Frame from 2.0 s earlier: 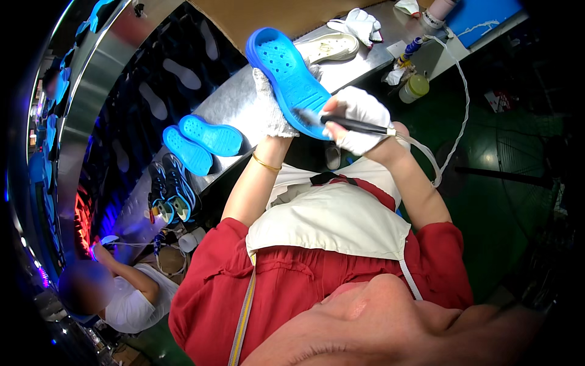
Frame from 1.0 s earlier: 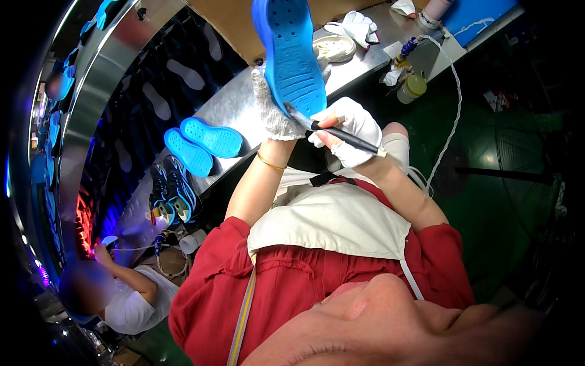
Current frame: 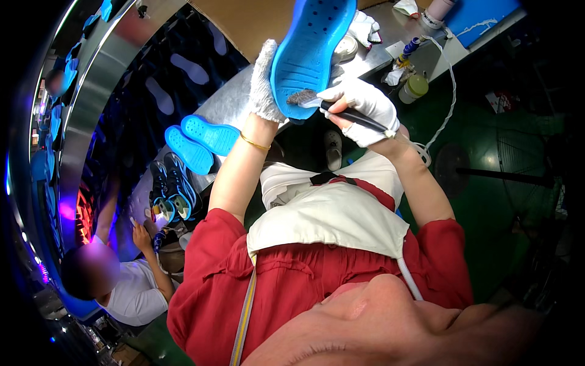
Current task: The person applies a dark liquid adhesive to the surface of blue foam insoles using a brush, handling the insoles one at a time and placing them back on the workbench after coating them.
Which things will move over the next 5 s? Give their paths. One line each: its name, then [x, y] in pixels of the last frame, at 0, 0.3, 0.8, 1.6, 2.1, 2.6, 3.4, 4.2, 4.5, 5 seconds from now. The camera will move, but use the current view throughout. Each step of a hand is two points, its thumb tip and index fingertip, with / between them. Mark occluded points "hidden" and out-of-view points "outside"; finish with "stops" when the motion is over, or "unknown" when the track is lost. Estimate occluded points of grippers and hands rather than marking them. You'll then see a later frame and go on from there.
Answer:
black-handled glue brush with tube: [340, 111] [351, 120] [365, 99] [357, 112] [403, 47] [430, 156] [370, 150] [384, 192] [413, 202] [383, 211]
blue foam sole: [309, 50] [320, 54] [342, 74] [317, 67] [302, 52] hidden hidden hidden hidden hidden
blue foam sole: hidden hidden hidden hidden outside outside [159, 33] [325, 146] [331, 149] [322, 146]
left hand: [265, 42]/[317, 42] [280, 37]/[328, 45] [323, 51]/[335, 55] [278, 49]/[312, 49] [247, 51]/[303, 42] unknown
right hand: [334, 116]/[337, 109] [339, 134]/[340, 125] [353, 116]/[356, 109] [348, 122]/[351, 114] [388, 55]/[395, 51] [400, 159]/[417, 152] [347, 149]/[357, 134] [360, 191]/[370, 184] [398, 200]/[409, 192] [365, 212]/[375, 201]

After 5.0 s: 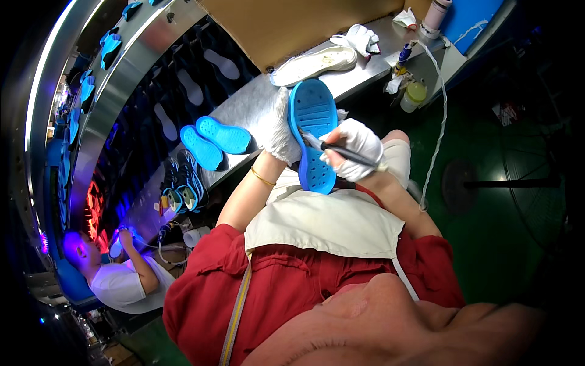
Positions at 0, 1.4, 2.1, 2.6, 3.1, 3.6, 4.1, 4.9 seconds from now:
black-handled glue brush with tube: [340, 151] [304, 78] [311, 80] [316, 67] [321, 66] [314, 77] [299, 102] [295, 91]
blue foam sole: [313, 135] [270, 66] [309, 74] [298, 75] [282, 94] [308, 104] [289, 84] [293, 63]
left hand: [278, 90]/[328, 93] [209, 66]/[264, 36] [291, 37]/[297, 44] [278, 34]/[290, 43] [247, 66]/[277, 62] [264, 75]/[297, 69] [245, 61]/[276, 52] [248, 65]/[282, 52]
right hand: [324, 153]/[331, 140] [301, 81]/[301, 75] [303, 92]/[300, 87] [309, 76]/[307, 73] [311, 69]/[316, 63] [301, 78]/[302, 70] [291, 97]/[286, 89] [284, 93]/[286, 90]

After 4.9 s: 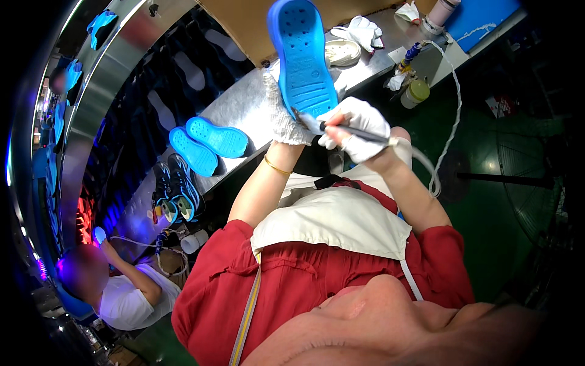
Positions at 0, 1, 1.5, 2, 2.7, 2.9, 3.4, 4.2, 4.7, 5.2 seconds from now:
black-handled glue brush with tube: [343, 130] [353, 130] [354, 116] [372, 95] [412, 57] [376, 111] [431, 47] [468, 75] [414, 97] [332, 124]
blue foam sole: [303, 62] [299, 52] [330, 57] [344, 80] [344, 81] [332, 72] [332, 52] hidden hidden hidden
blue foam sole: hidden hidden hidden hidden hidden hidden hidden hidden [129, 20] [281, 163]
left hand: [268, 78]/[310, 62] [256, 53]/[305, 40] [292, 38]/[336, 47] [331, 54]/[341, 58] [315, 60]/[357, 76] [303, 59]/[330, 55] [286, 42]/[331, 50] unknown
right hand: [328, 130]/[332, 128] [339, 134]/[340, 131] [341, 124]/[343, 117] [364, 112]/[361, 104] [401, 57]/[400, 51] [366, 115]/[368, 111] [415, 51]/[425, 46] [454, 74]/[465, 71] [399, 95]/[406, 84] [317, 128]/[324, 126]

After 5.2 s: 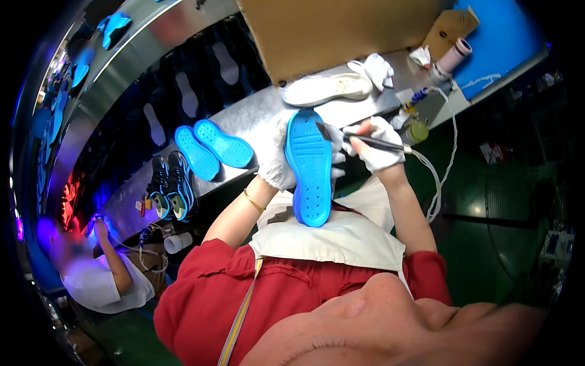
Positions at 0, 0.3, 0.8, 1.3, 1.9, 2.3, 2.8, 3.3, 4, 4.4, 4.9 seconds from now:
black-handled glue brush with tube: [364, 140] [355, 125] [349, 146] [361, 154] [358, 139] [365, 133] [370, 130] [368, 128] [398, 116] [400, 114] [376, 139]
blue foam sole: [310, 167] [335, 148] [323, 144] [335, 133] [307, 84] [310, 81] [349, 91] [344, 104] [324, 98] [358, 128] [351, 120]
left hand: [276, 119]/[329, 127] [297, 114]/[330, 112] [299, 104]/[329, 108] [315, 119]/[347, 130] [280, 88]/[335, 72] [272, 86]/[335, 64] [338, 83]/[353, 82] [355, 86]/[353, 81] [311, 62]/[349, 79] [346, 107]/[373, 109] [339, 98]/[362, 101]
right hand: [351, 141]/[357, 140] [346, 124]/[351, 117] [339, 148]/[345, 139] [355, 154]/[358, 151] [355, 136]/[358, 135] [364, 128]/[362, 126] [363, 142]/[367, 135] [360, 135]/[361, 132] [389, 118]/[395, 110] [393, 111]/[401, 104] [368, 134]/[376, 119]

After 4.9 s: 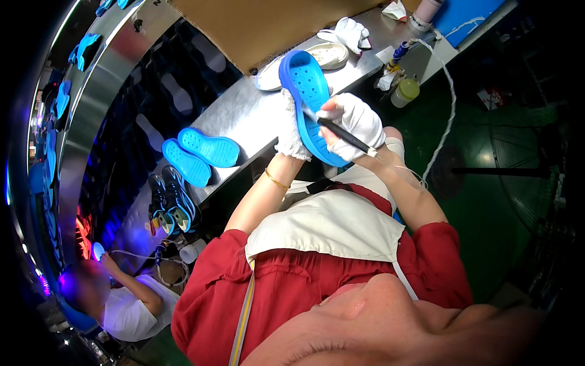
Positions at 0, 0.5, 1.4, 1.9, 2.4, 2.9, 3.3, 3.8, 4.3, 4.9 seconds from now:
black-handled glue brush with tube: [336, 130] [333, 132] [335, 126] [349, 135] [353, 128] [352, 120] [365, 109] [363, 103] [360, 122] [376, 102]
blue foam sole: [311, 108] [297, 91] [287, 66] [293, 65] [302, 58] [329, 74] [331, 88] [333, 85] [321, 92] [313, 87]
left hand: [284, 90]/[318, 82] [262, 78]/[299, 65] [249, 83]/[293, 59] [251, 68]/[305, 53] [259, 52]/[315, 48] [304, 49]/[322, 60] [319, 63]/[332, 64] [308, 64]/[337, 70] [294, 80]/[334, 84] [280, 78]/[322, 75]
right hand: [326, 124]/[330, 105] [327, 131]/[327, 119] [328, 130]/[329, 123] [344, 135]/[341, 131] [347, 132]/[344, 125] [341, 136]/[342, 130] [357, 124]/[356, 118] [353, 109]/[351, 103] [351, 124]/[355, 120] [374, 107]/[367, 105]

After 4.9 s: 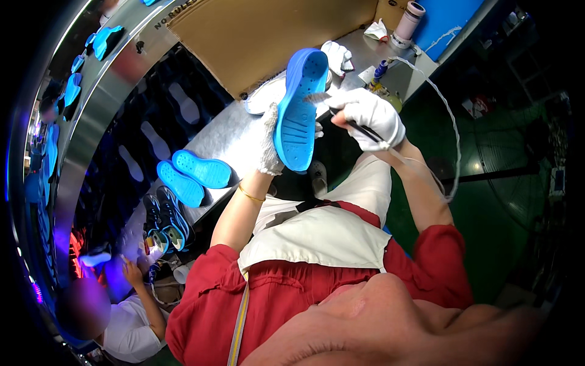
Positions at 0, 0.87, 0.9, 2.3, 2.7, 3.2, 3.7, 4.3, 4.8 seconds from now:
black-handled glue brush with tube: [349, 121] [348, 62] [352, 62] [421, 140] [404, 131] [358, 137] [311, 137] [304, 165] [324, 166]
blue foam sole: [300, 110] [313, 134] [311, 132] outside outside hidden hidden hidden hidden
blue foam sole: hidden outside outside outside outside [245, 177] [292, 166] [283, 162] [294, 144]
left hand: [270, 103]/[306, 100] [278, 126]/[328, 131] [275, 126]/[325, 130] unknown
right hand: [348, 125]/[340, 123] [356, 60]/[348, 49] [362, 62]/[354, 52] [399, 144]/[413, 133] [393, 136]/[400, 125] [350, 136]/[355, 127] [299, 140]/[305, 132] [292, 171]/[297, 163] [318, 166]/[322, 164]

